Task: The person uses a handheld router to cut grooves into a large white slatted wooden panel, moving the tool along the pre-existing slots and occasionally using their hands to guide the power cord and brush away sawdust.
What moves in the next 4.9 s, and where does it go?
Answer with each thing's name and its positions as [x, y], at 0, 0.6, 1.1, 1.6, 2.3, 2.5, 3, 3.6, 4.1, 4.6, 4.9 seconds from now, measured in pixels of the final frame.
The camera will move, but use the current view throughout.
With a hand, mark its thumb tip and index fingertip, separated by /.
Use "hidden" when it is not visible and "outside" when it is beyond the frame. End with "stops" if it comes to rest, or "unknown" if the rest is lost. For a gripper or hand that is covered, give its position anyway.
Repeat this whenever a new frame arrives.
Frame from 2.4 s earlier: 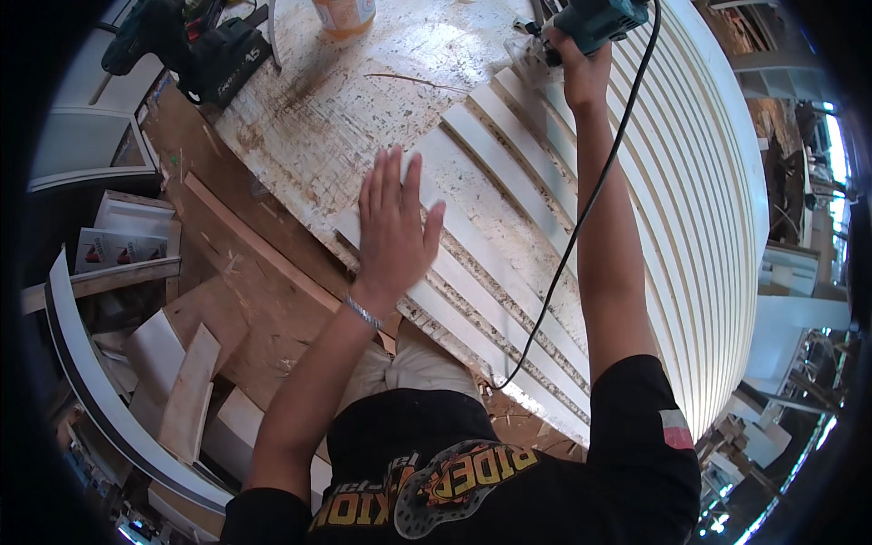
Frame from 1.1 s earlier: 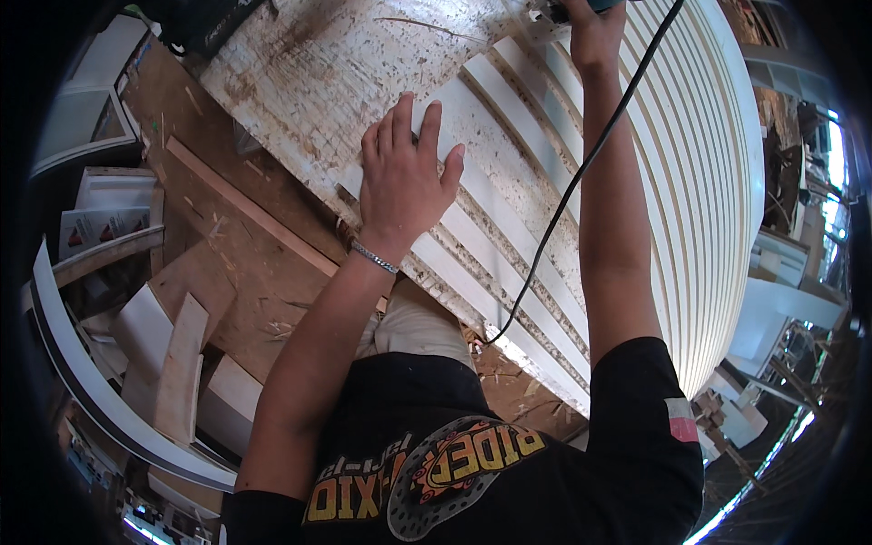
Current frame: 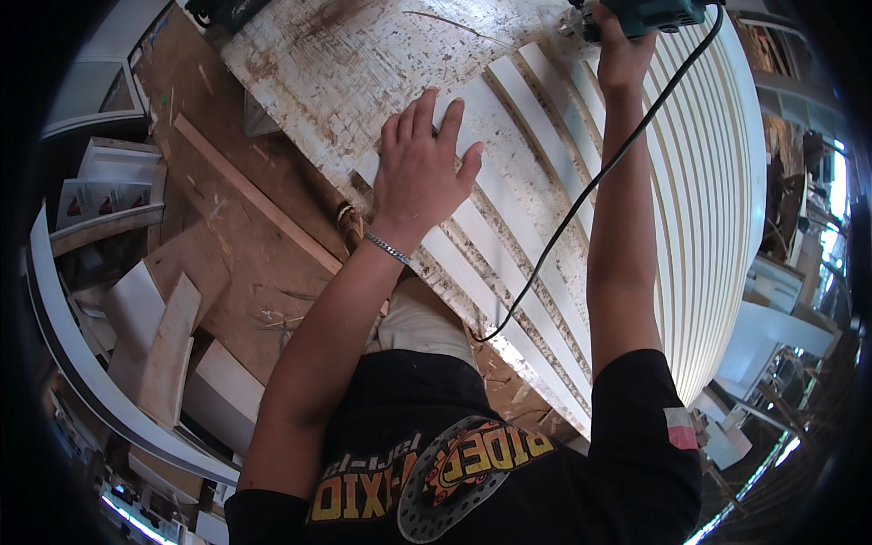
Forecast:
teal corded trim router: [634, 16] [651, 75] [672, 149] [680, 200] [691, 266] [692, 283] [692, 321] [687, 356] [680, 377] [677, 393] [674, 404]
left hand: [476, 144]/[459, 99] [461, 144]/[453, 101] [450, 149]/[444, 101] [519, 84]/[529, 61] [587, 84]/[600, 76] [594, 89]/[607, 82] [639, 211]/[660, 197] [642, 208]/[665, 187] [640, 194]/[659, 175] [645, 192]/[656, 166] [663, 239]/[678, 215]
right hand: [603, 8]/[606, 1] [617, 69]/[642, 66] [648, 135]/[672, 138] [662, 175]/[676, 185] [683, 236]/[690, 259] [687, 256]/[692, 279] [691, 303]/[690, 321] [688, 344]/[684, 356] [686, 369]/[683, 376] [682, 388]/[678, 394] [679, 398]/[676, 403]

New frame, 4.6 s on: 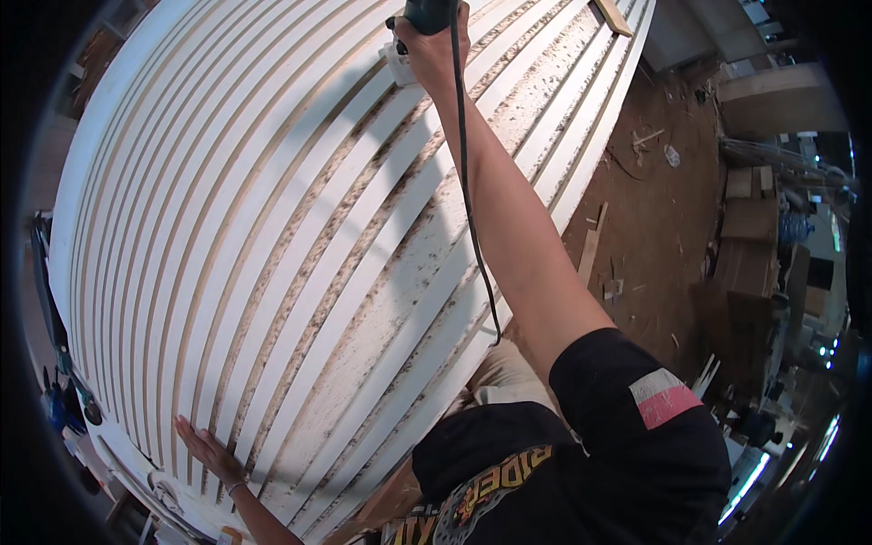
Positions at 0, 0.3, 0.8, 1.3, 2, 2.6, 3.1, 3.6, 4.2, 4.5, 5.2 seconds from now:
teal corded trim router: [425, 18] outside outside outside outside outside outside outside outside outside outside
left hand: [200, 429]/[180, 415] [198, 391]/[175, 381] [349, 108]/[312, 94] [338, 120]/[303, 104] [315, 156]/[275, 150] outside outside stops
right hand: [400, 18]/[430, 8] outside outside outside outside outside outside outside outside outside outside

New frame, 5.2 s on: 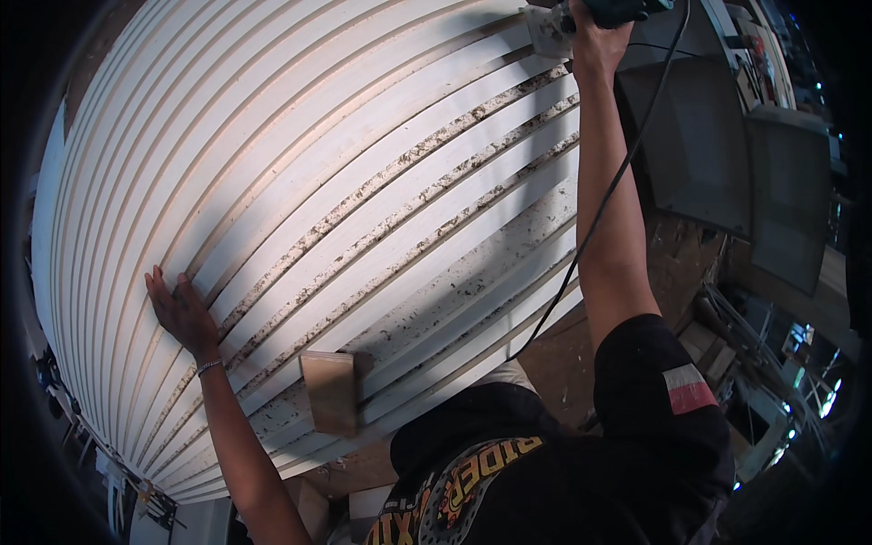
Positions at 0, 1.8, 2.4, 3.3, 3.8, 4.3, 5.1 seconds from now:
teal corded trim router: [594, 14] [551, 18] [545, 22] [398, 30] [186, 193] [120, 311] [107, 399]
right hand: outside outside outside [358, 73]/[368, 45] [195, 233]/[192, 210] [138, 328]/[130, 312] [120, 407]/[114, 398]

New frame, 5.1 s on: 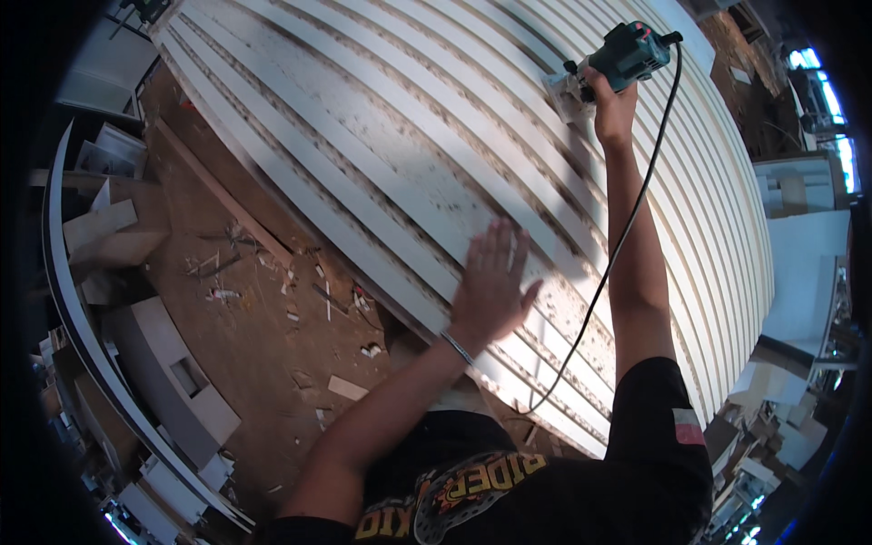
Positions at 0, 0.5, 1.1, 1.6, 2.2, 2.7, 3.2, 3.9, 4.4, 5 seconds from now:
teal corded trim router: [617, 63] outside outside outside outside outside outside outside outside outside
left hand: [538, 280]/[521, 230] [375, 226]/[387, 198] [236, 64]/[236, 37] [232, 71]/[245, 48] [179, 8]/[183, 2] [187, 12]/[190, 1] unknown
right hand: [587, 69]/[592, 62] outside outside outside outside outside outside outside outside outside

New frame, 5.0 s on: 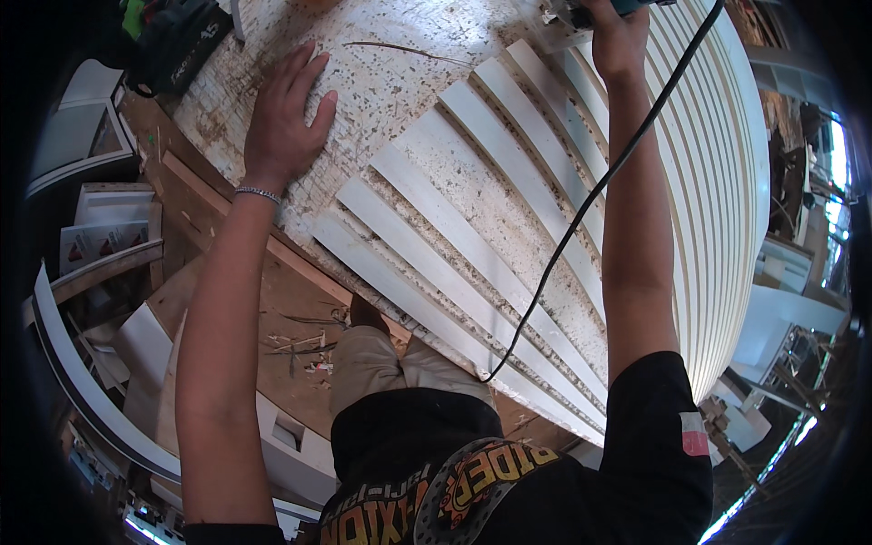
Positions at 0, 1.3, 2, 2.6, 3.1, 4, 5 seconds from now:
teal corded trim router: [594, 10] [622, 1] outside [640, 1] [663, 58] [705, 220] [707, 318]
right hand: outside outside outside outside [621, 51]/[627, 44] [681, 204]/[688, 198] [699, 309]/[704, 311]

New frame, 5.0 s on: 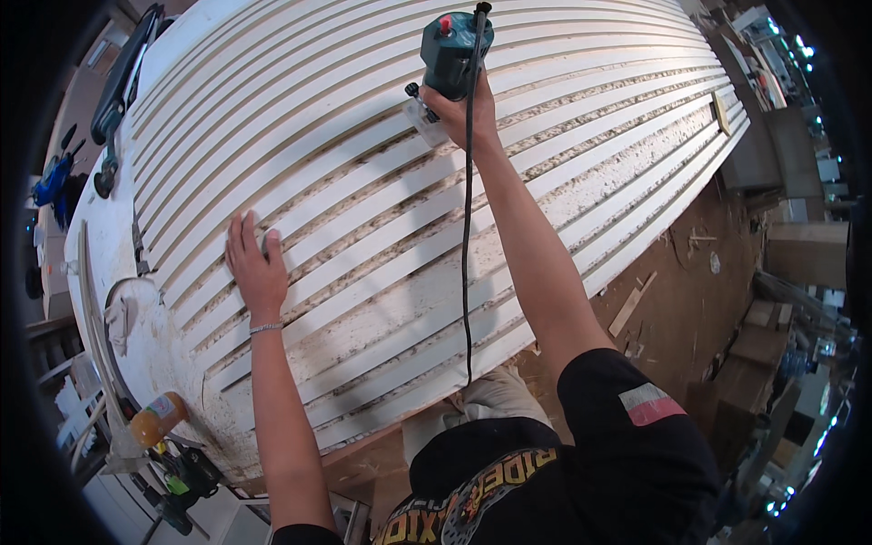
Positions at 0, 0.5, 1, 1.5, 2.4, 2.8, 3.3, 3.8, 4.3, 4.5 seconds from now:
teal corded trim router: [450, 63] [525, 42] [582, 41] [617, 39] [659, 40] [677, 35] [687, 38] [697, 40] [706, 41] [709, 42]
left hand: [270, 233]/[250, 213] [260, 238]/[243, 216] [282, 218]/[257, 199] [452, 104]/[427, 74] [429, 109]/[415, 79] [427, 111]/[403, 85] [538, 64]/[514, 38] [600, 51]/[585, 32] stops
right hand: [421, 90]/[445, 65] [497, 59]/[521, 46] [559, 41]/[578, 35] [602, 32]/[615, 30] [651, 35]/[658, 34] [665, 36]/[672, 37] [677, 38]/[683, 39] [688, 39]/[693, 41] [697, 41]/[702, 42] [701, 41]/[705, 43]

